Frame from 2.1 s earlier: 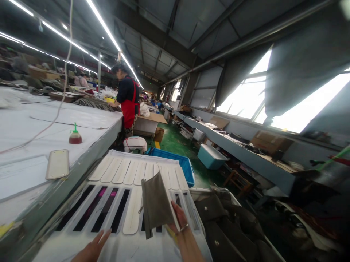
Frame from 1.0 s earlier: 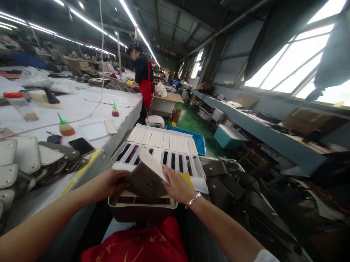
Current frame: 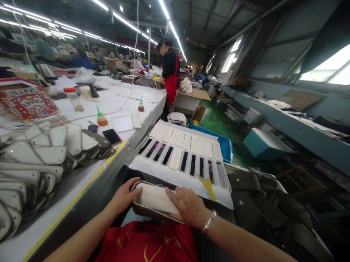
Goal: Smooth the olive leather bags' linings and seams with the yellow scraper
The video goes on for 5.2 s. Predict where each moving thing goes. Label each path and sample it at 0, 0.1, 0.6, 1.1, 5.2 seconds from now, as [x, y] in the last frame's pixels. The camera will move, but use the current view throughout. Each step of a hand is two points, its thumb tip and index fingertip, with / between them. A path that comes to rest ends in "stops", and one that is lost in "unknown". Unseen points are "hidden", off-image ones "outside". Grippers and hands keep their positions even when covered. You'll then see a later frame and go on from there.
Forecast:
olive lining insert with cream base: [155, 199] [156, 199] [154, 197] [161, 198] [164, 198]
olive leather bag with handle: [153, 209] [153, 208] [153, 205] [160, 203] [164, 204]
left hand: [141, 187]/[140, 179] [141, 187]/[141, 178] [145, 188]/[153, 180] [161, 223]/[170, 202] [137, 188]/[129, 198]
right hand: [171, 215]/[166, 189] [171, 217]/[165, 190] [165, 216]/[161, 190] [192, 191]/[191, 183] [194, 203]/[195, 217]

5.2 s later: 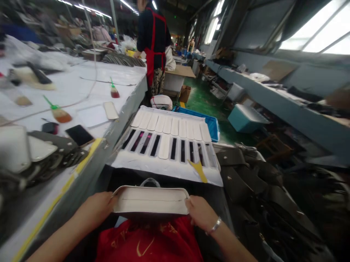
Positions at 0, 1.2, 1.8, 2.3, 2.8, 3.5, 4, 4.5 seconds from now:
olive lining insert with cream base: [151, 200] [154, 201] [155, 201] [152, 201] [158, 202] [144, 204] [151, 203] [154, 202]
right hand: [186, 199]/[187, 212] [186, 199]/[188, 210] [188, 205]/[186, 210] [168, 198]/[167, 198] [126, 209]/[123, 197] [154, 198]/[155, 185] [187, 203]/[190, 213] [184, 198]/[189, 208]

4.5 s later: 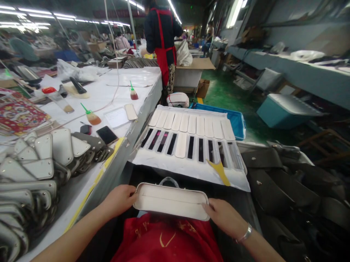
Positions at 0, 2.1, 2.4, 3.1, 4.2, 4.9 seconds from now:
olive lining insert with cream base: [171, 201] [160, 203] [160, 200] [162, 197] [166, 203] [176, 216]
olive leather bag with handle: [171, 206] [160, 206] [160, 203] [162, 199] [166, 206] [176, 221]
right hand: [202, 202]/[209, 213] [207, 205]/[210, 214] [207, 200]/[210, 213] [199, 202]/[206, 210] [204, 202]/[212, 207] [202, 210]/[198, 204]

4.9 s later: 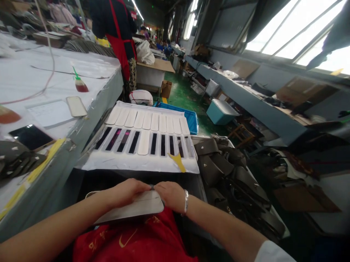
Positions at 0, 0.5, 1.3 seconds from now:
olive lining insert with cream base: [131, 208] [132, 201] [117, 201]
olive leather bag with handle: [131, 213] [132, 204] [118, 196]
left hand: [142, 195]/[153, 195] [138, 192]/[152, 186] [99, 191]/[116, 185]
right hand: [157, 195]/[154, 191] [152, 185]/[149, 187] [124, 184]/[116, 186]

